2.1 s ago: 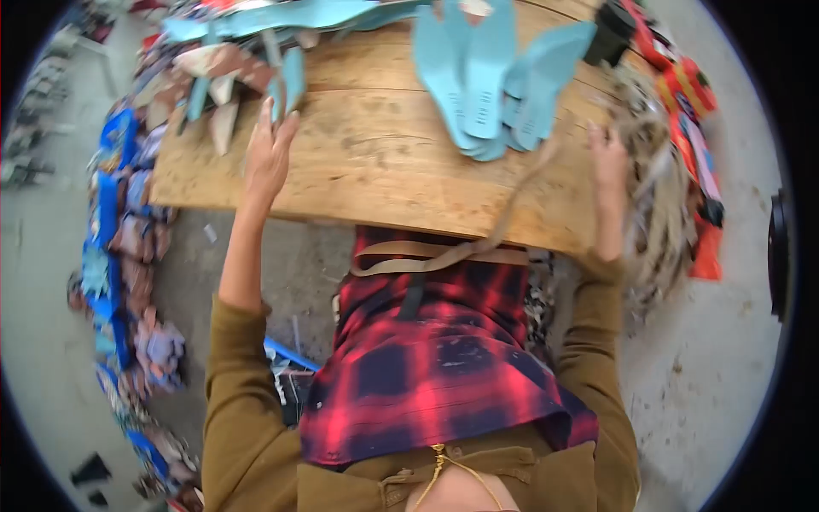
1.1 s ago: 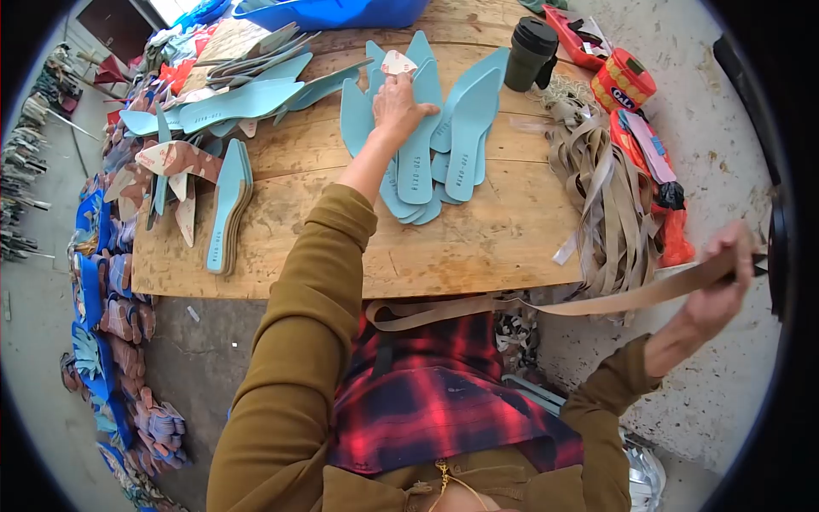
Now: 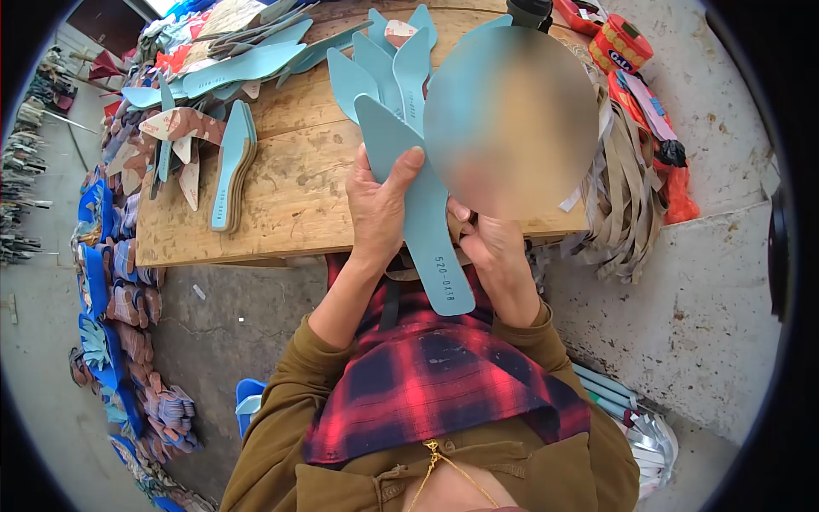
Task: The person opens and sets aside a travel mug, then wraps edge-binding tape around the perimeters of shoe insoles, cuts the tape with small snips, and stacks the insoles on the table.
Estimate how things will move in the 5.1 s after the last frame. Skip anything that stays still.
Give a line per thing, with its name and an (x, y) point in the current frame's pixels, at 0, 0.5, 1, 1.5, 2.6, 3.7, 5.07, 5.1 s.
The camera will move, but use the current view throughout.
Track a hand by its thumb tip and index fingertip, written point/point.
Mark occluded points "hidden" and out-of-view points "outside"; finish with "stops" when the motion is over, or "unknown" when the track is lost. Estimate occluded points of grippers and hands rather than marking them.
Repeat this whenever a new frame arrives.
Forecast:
light blue insole: (417, 205) (306, 222) (228, 402) (196, 410) (126, 453) (65, 305) (486, 180) (488, 187)
small dark snips: (436, 143) (288, 167) hidden hidden (299, 361) (356, 328) hidden hidden
tan binding tape strip: (458, 230) (342, 333) (272, 357) (249, 386) (232, 418) (236, 352) (512, 237) (514, 240)
left hand: (413, 149)/(404, 147) (251, 266)/(186, 233) (257, 447)/(223, 432) (223, 439)/(192, 440) (138, 444)/(113, 448) (92, 304)/(63, 300) (509, 216)/(500, 237) (513, 225)/(499, 243)
right hand: (462, 160)/(456, 166) (258, 180)/(273, 197) (253, 304)/(264, 298) (379, 259)/(376, 254) (290, 372)/(305, 381) (343, 354)/(337, 353) (512, 221)/(487, 238) (503, 221)/(479, 237)

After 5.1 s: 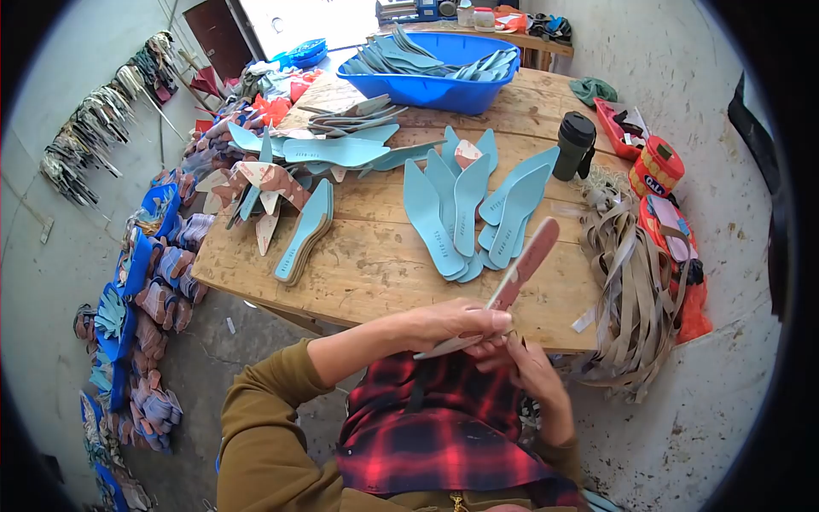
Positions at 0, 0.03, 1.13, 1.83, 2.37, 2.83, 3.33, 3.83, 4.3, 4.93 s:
light blue insole: (503, 294) (503, 300) (490, 358) (474, 352) (477, 377) (438, 308) (410, 324) (467, 278) (448, 318) (500, 269)
small dark snips: hidden hidden hidden (551, 314) (541, 299) (528, 281) (560, 304) (528, 278) (522, 330) (540, 302)
tan binding tape strip: (512, 340) (513, 343) (523, 344) (510, 321) (528, 321) (505, 262) (507, 313) (547, 269) (539, 312) (567, 316)
left hand: (506, 321)/(502, 339) (507, 327)/(499, 343) (457, 397)/(484, 344) (471, 392)/(484, 348) (489, 360)/(480, 374) (483, 348)/(470, 271) (442, 361)/(450, 304) (508, 265)/(477, 211) (470, 240)/(471, 226) (458, 259)/(445, 235)
right hand: (515, 329)/(496, 341) (510, 328)/(489, 339) (544, 349)/(538, 343) (531, 306)/(517, 309) (551, 316)/(534, 324) (514, 264)/(489, 255) (546, 287)/(529, 292) (509, 251)/(503, 242) (502, 304)/(489, 297) (504, 296)/(547, 232)

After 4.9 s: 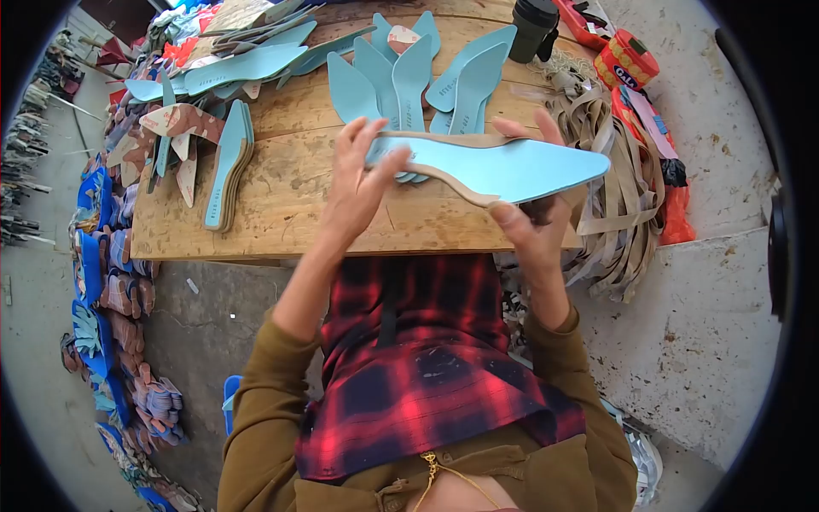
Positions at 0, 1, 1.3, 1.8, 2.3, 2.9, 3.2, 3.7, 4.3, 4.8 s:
light blue insole: (480, 166) (463, 188) (446, 212) (391, 214) (389, 188) (223, 144) (224, 151) (221, 165) stops
light blue insole: (476, 87) (476, 87) (476, 87) (476, 87) (476, 87) (476, 87) (476, 87) (475, 97) (412, 192) (444, 204)
small dark snips: (537, 209) (488, 216) (468, 203) (433, 182) (452, 223) (508, 181) (532, 162) (565, 136) (485, 163) (497, 178)
tan binding tape strip: (563, 220) (548, 204) (559, 220) (518, 212) (518, 212) (525, 200) (514, 202) (539, 202) (546, 221) (561, 231)
left hand: (411, 157)/(388, 130) (449, 257)/(460, 174) (412, 259)/(420, 185) (408, 213)/(407, 210) (386, 198)/(415, 186) (221, 172)/(198, 152) (240, 171)/(204, 151) (485, 84)/(466, 57) (411, 167)/(409, 166) (447, 192)/(433, 170)
right hand: (489, 205)/(532, 114) (495, 181)/(466, 201) (467, 186)/(454, 184) (418, 176)/(415, 206) (432, 220)/(417, 221) (536, 132)/(528, 133) (515, 124)/(532, 131) (546, 123)/(552, 135) (455, 151)/(450, 152) (466, 161)/(470, 183)

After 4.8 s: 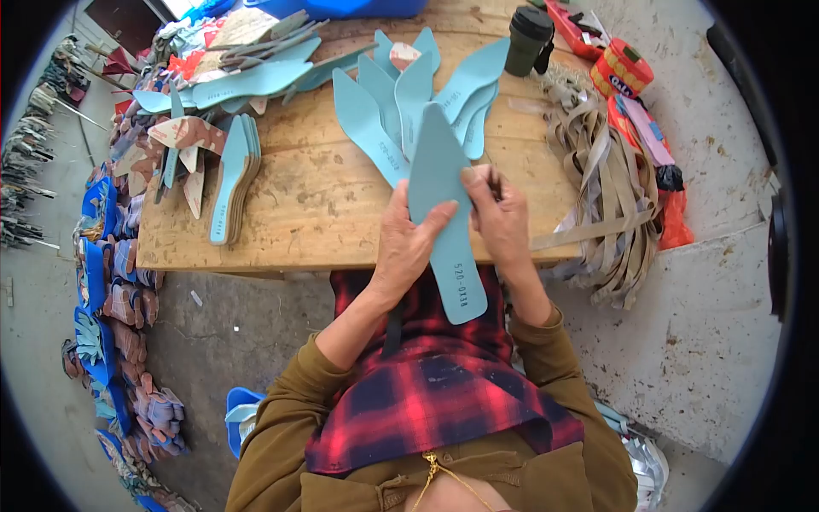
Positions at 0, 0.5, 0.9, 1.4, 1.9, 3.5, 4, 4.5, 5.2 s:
light blue insole: (445, 215) (492, 205) (499, 184) (506, 245) (415, 193) hidden (504, 269) (484, 263) (458, 281)
small dark snips: (495, 189) (545, 183) (553, 187) (531, 177) (588, 88) hidden hidden (539, 277) hidden
tan binding tape strip: (557, 238) (597, 225) (600, 226) (599, 228) (502, 208) hidden (544, 216) (533, 216) (549, 219)
left hand: (448, 204)/(435, 183) (631, 491)/(708, 389) (644, 373)/(699, 247) (462, 239)/(498, 171) (396, 230)/(411, 255) unknown
right hand: (466, 174)/(469, 195) (518, 168)/(522, 192) (527, 174)/(530, 190) (498, 169)/(498, 179) (563, 72)/(540, 110) unknown

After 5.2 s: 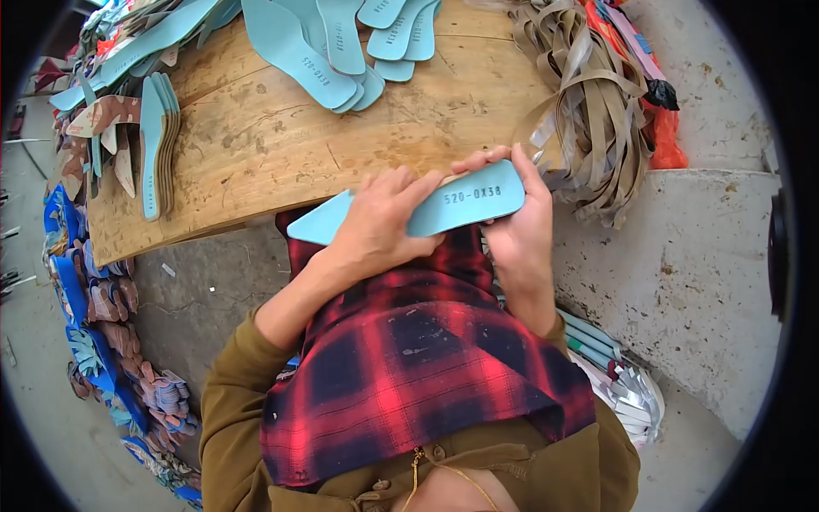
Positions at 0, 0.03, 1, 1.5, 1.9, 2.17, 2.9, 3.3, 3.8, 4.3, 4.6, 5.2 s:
light blue insole: (416, 209) (423, 210) (364, 186) (317, 168) (416, 120) (391, 167) (455, 150) (536, 106) (514, 136) (468, 168) (368, 106) (339, 142)
small dark snips: hidden hidden (496, 95) (547, 202) (543, 77) (578, 104) (586, 134) (589, 150) (585, 126) (522, 114) (485, 109) (388, 156)
tan binding tape strip: (527, 125) (531, 124) (439, 89) (451, 149) (534, 35) (518, 45) (581, 123) (620, 119) (604, 81) (539, 89) (524, 103) (524, 103)
left hand: (441, 253)/(436, 179) (447, 252)/(442, 177) (430, 229)/(403, 158) (398, 171)/(365, 94) (469, 54)/outside (416, 31)/(420, 15) (398, 57)/(398, 52) (505, 197)/(479, 95) (477, 225)/(480, 107) (421, 236)/(436, 125) (398, 152)/(398, 129) (328, 89)/(358, 115)
right hand: (520, 140)/(496, 156) (523, 140)/(501, 158) (469, 64)/(433, 79) (523, 162)/(492, 163) (489, 37)/(475, 23) (568, 46)/(520, 36) (425, 196)/(513, 96) (562, 140)/(518, 67) (549, 87)/(535, 100) (492, 123)/(461, 132) (475, 91)/(463, 107) (371, 150)/(364, 153)

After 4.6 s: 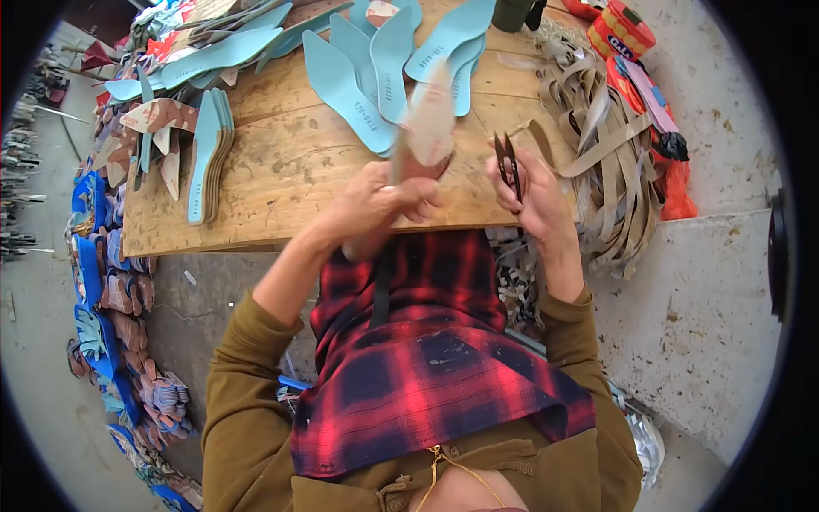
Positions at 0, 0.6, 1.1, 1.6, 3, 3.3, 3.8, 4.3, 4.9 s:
light blue insole: (412, 156) (384, 185) (369, 177) (197, 151) (200, 157) stops
light blue insole: (390, 61) (390, 61) (390, 61) (390, 61) (418, 185) (451, 178) (418, 213) (464, 257) (454, 214)
small dark snips: (508, 166) (426, 201) (475, 133) (504, 95) (499, 173) (515, 160) (520, 190) (525, 220) (496, 220)
tan binding tape strip: (561, 166) (561, 166) (561, 166) (569, 163) (523, 145) (497, 179) (551, 153) (497, 212) (464, 176)
left hand: (434, 198)/(435, 178) (382, 138)/(403, 163) (363, 182)/(407, 170) (208, 170)/(175, 154) (415, 172)/(412, 170) (442, 177)/(430, 140) (409, 245)/(399, 208) (421, 324)/(434, 231) (472, 264)/(457, 225)
right hand: (501, 150)/(491, 163) (413, 194)/(406, 196) (412, 205)/(400, 215) (494, 98)/(504, 94) (462, 156)/(459, 158) (490, 139)/(487, 149) (562, 134)/(561, 141) (497, 219)/(482, 216) (513, 171)/(463, 167)

